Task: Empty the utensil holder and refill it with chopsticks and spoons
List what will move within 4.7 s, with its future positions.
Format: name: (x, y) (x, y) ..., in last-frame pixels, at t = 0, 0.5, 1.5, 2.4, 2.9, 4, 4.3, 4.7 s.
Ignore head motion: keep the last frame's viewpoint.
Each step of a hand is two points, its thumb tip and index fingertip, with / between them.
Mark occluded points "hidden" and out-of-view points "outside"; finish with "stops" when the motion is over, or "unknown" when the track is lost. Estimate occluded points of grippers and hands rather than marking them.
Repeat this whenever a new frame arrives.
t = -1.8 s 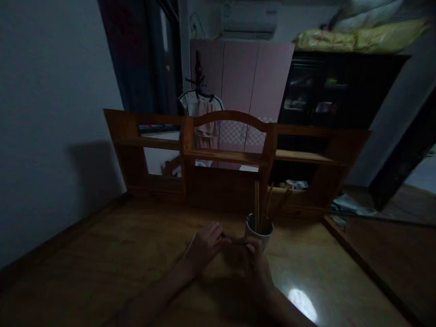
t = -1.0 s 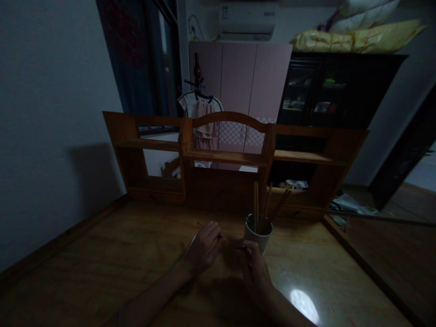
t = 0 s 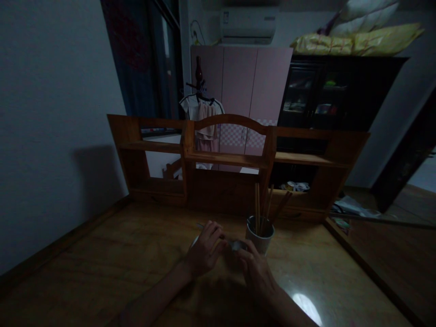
metal spoon: (227, 241) (223, 242) (289, 203) (250, 218) hidden (250, 220) stops
white ceramic spoon with blue pattern: (195, 242) hidden hidden hidden hidden hidden (209, 237) (230, 243)
left hand: (223, 242)/(226, 242) (225, 246)/(224, 245) (217, 230)/(222, 225) stops
right hand: (243, 256)/(233, 253) (242, 257)/(234, 252) (293, 204)/(293, 210) (250, 214)/(261, 222) (243, 227)/(255, 229) (230, 274)/(235, 285) (230, 269)/(234, 281) (235, 257)/(231, 240)

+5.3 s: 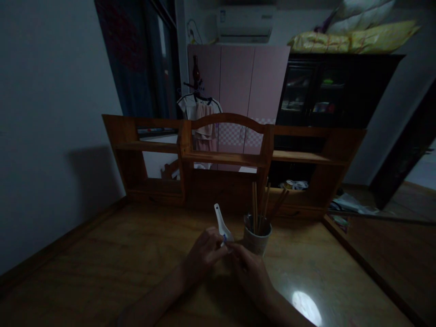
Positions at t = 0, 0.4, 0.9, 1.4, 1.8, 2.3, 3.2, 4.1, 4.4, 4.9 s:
left hand: (225, 249)/(228, 250) (224, 250)/(229, 250) (219, 245)/(226, 245) (218, 243)/(226, 241) (219, 243)/(224, 240) (223, 239)/(223, 219) (222, 241)/(225, 222) stops
right hand: (235, 255)/(227, 247) (234, 256)/(228, 253) (235, 256)/(233, 264) (233, 258)/(233, 266) (231, 258)/(234, 265) (233, 260)/(232, 261) (231, 260)/(227, 245) (231, 261)/(228, 252) stops

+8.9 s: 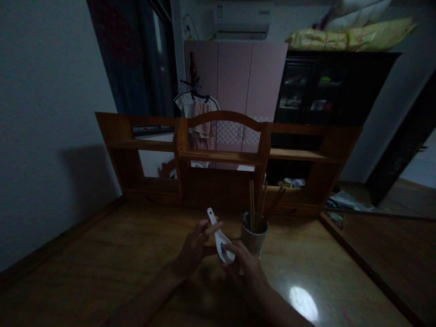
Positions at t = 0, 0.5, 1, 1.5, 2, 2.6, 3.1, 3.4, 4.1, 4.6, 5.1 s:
right hand: (227, 264)/(223, 248) (226, 263)/(222, 246) (227, 264)/(225, 252) (226, 264)/(222, 244) (226, 264)/(222, 244) (228, 263)/(227, 253) (227, 266)/(223, 247) (226, 268)/(222, 247) (227, 267)/(223, 258) (227, 267)/(226, 261) (225, 268)/(229, 261)

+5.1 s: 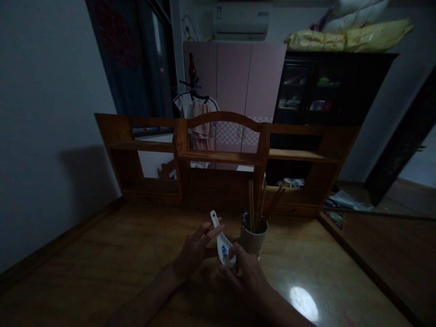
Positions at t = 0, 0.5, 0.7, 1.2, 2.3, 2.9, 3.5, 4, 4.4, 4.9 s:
right hand: (224, 268)/(228, 261) (225, 267)/(227, 255) (225, 268)/(226, 253) (225, 268)/(228, 257) (228, 267)/(228, 255) (228, 267)/(229, 238) (229, 266)/(231, 252) (228, 267)/(228, 256) (228, 266)/(230, 257) (232, 259)/(225, 256)

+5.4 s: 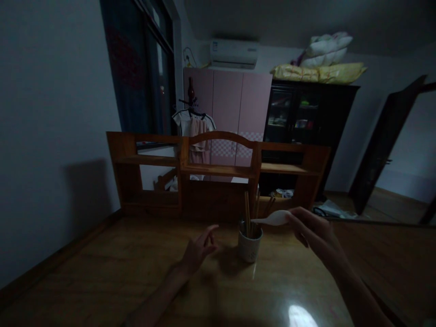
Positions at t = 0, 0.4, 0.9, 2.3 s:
white ceramic spoon with blue pattern: (272, 219) (257, 230) (252, 235) (263, 227)
right hand: (289, 218)/(285, 221) (263, 220)/(264, 227) (255, 232)/(259, 239) (268, 215)/(272, 221)

